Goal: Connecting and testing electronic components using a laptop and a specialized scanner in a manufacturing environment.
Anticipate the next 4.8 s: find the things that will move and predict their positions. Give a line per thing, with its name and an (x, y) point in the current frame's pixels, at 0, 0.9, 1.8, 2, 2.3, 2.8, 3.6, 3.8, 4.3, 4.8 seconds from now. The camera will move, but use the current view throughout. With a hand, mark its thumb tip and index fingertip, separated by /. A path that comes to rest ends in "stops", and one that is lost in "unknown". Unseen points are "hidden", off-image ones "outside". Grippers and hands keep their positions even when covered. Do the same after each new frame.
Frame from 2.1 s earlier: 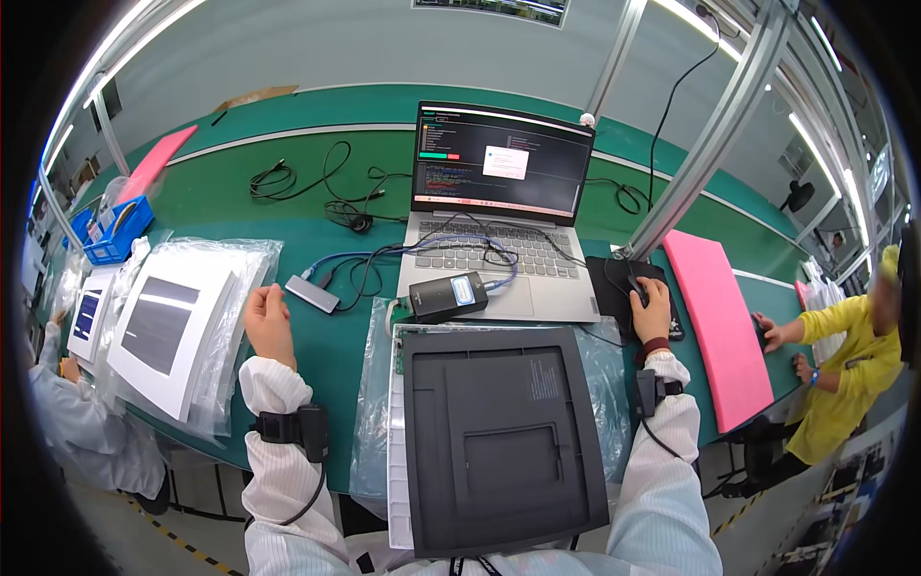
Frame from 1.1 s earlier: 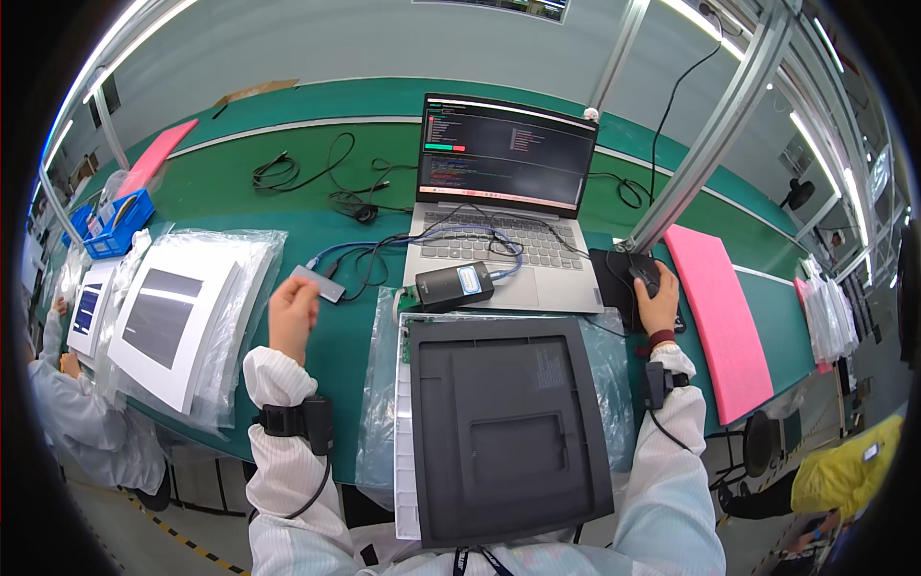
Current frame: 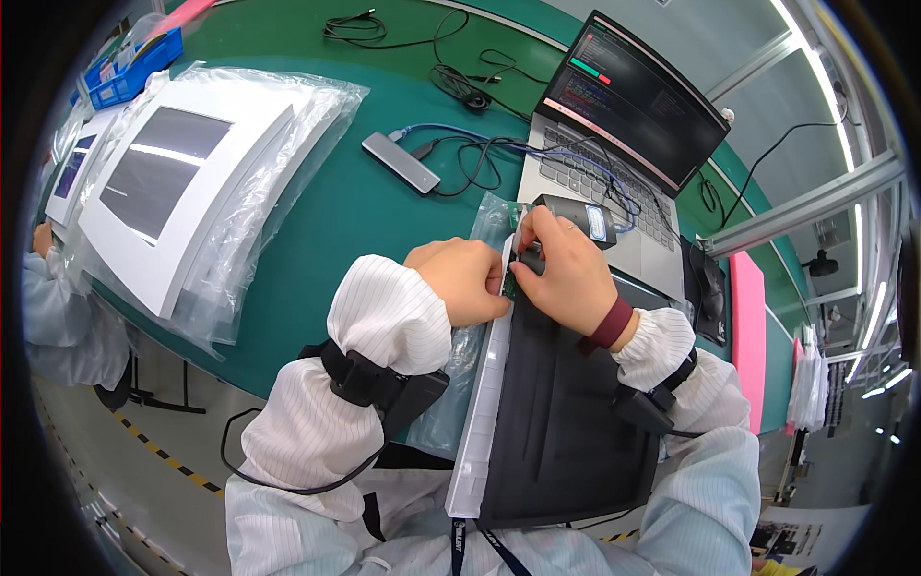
white flat ribbon cable: (518, 235) (523, 238) (535, 227) (534, 228) (535, 227) (536, 226) (527, 227) (525, 228) stops

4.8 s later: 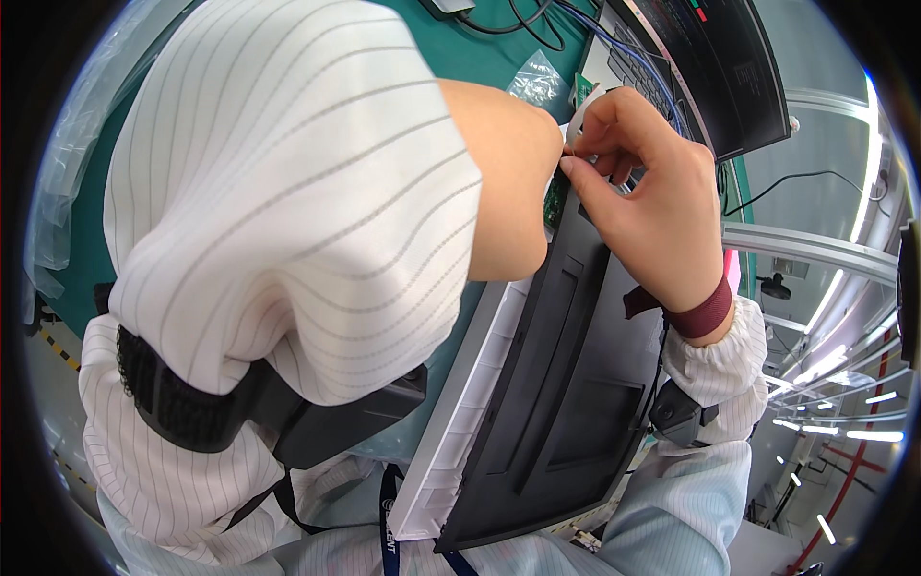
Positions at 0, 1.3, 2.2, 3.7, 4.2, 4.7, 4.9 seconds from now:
black computer mouse: hidden hidden (702, 275) (690, 274) (716, 289) stops
white flat ribbon cable: (578, 121) (571, 114) (612, 125) stops
left hand: (538, 249)/(511, 236) (497, 227)/(467, 218) (520, 107)/(549, 63) (494, 118)/(514, 89) (523, 176)/(543, 157) (524, 187)/(546, 175) (524, 185)/(538, 169)
right hand: (578, 160)/(595, 134) (572, 167)/(595, 130) (692, 279)/(718, 275) (683, 280)/(700, 269) (723, 320)/(740, 306) (724, 332)/(734, 311) (648, 272)/(651, 245)

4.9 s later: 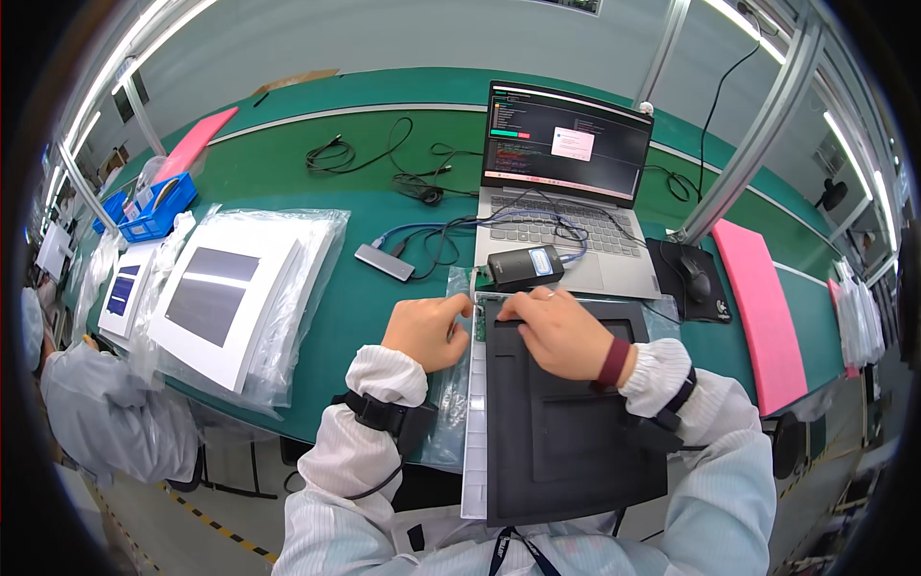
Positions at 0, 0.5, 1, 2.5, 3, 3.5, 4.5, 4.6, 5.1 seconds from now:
left hand: (458, 328)/(463, 318) (461, 332)/(464, 326) (470, 347)/(466, 343) (480, 348)/(468, 352) (477, 347)/(466, 354) (439, 305)/(445, 311) (397, 278)/(401, 290) stops
right hand: (530, 328)/(516, 318) (501, 331)/(483, 318) (497, 336)/(480, 321) (487, 336)/(479, 322) (486, 337)/(478, 322) (606, 290)/(599, 260) (687, 283)/(693, 267) stops

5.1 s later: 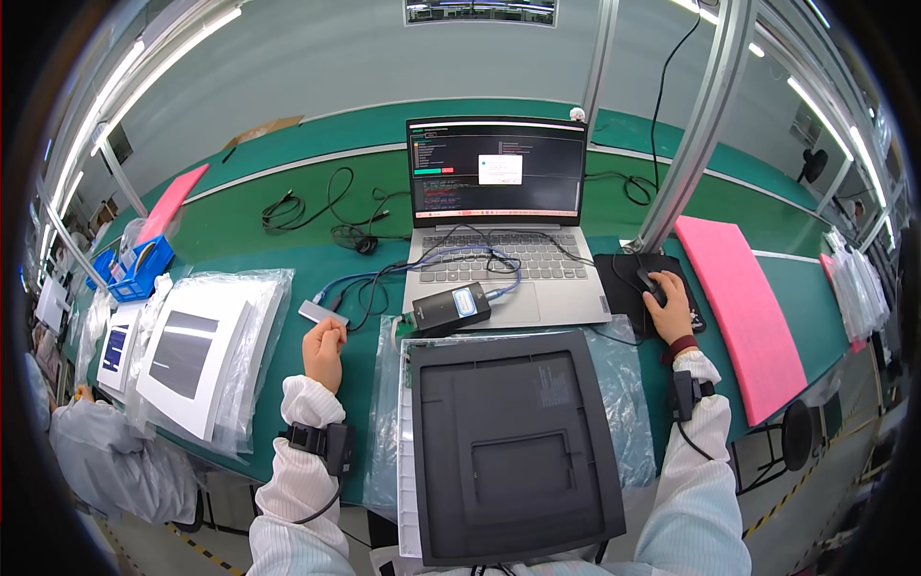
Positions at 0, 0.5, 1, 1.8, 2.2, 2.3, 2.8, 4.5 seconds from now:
left hand: (336, 332)/(341, 343) (337, 330)/(342, 338) outside unknown

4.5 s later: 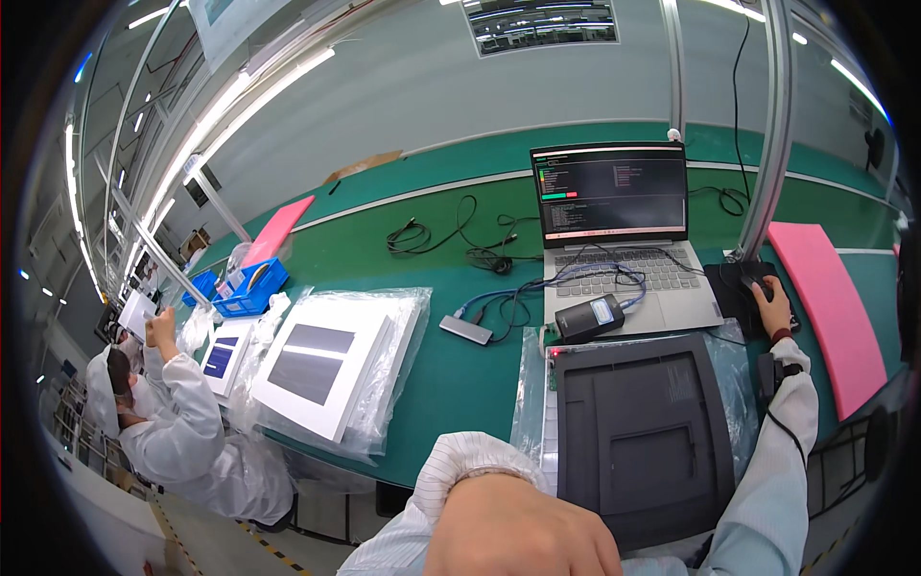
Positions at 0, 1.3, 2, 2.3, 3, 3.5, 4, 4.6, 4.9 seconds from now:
right hand: (755, 285)/(765, 279) (747, 296)/(761, 274) (745, 297)/(758, 274) (745, 295)/(758, 272) (742, 298)/(756, 273) (746, 296)/(754, 276) (747, 296)/(753, 277) (758, 292)/(769, 270) (725, 362)/(718, 333)

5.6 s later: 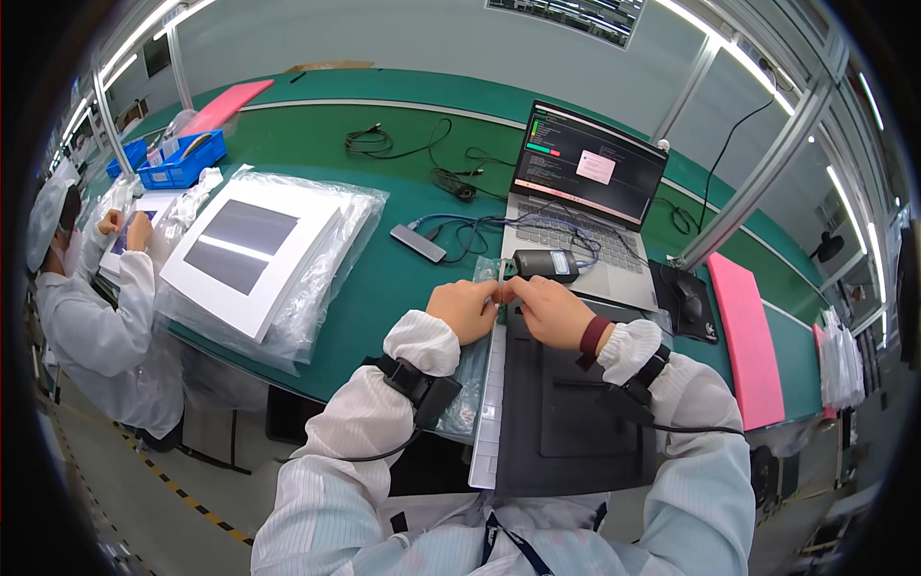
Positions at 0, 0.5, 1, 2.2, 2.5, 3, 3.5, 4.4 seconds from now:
left hand: (491, 304)/(493, 298) (486, 303)/(488, 302) (491, 321)/(485, 318) (497, 322)/(484, 321) (499, 321)/(486, 319) (504, 305)/(500, 307) (469, 279)/(470, 291) (463, 277)/(460, 285)
right hand: (527, 307)/(513, 298) (518, 307)/(507, 299) (510, 315)/(498, 302) (503, 319)/(494, 297) (503, 318)/(493, 296) (566, 308)/(555, 282) (684, 302)/(697, 291) (673, 300)/(690, 280)

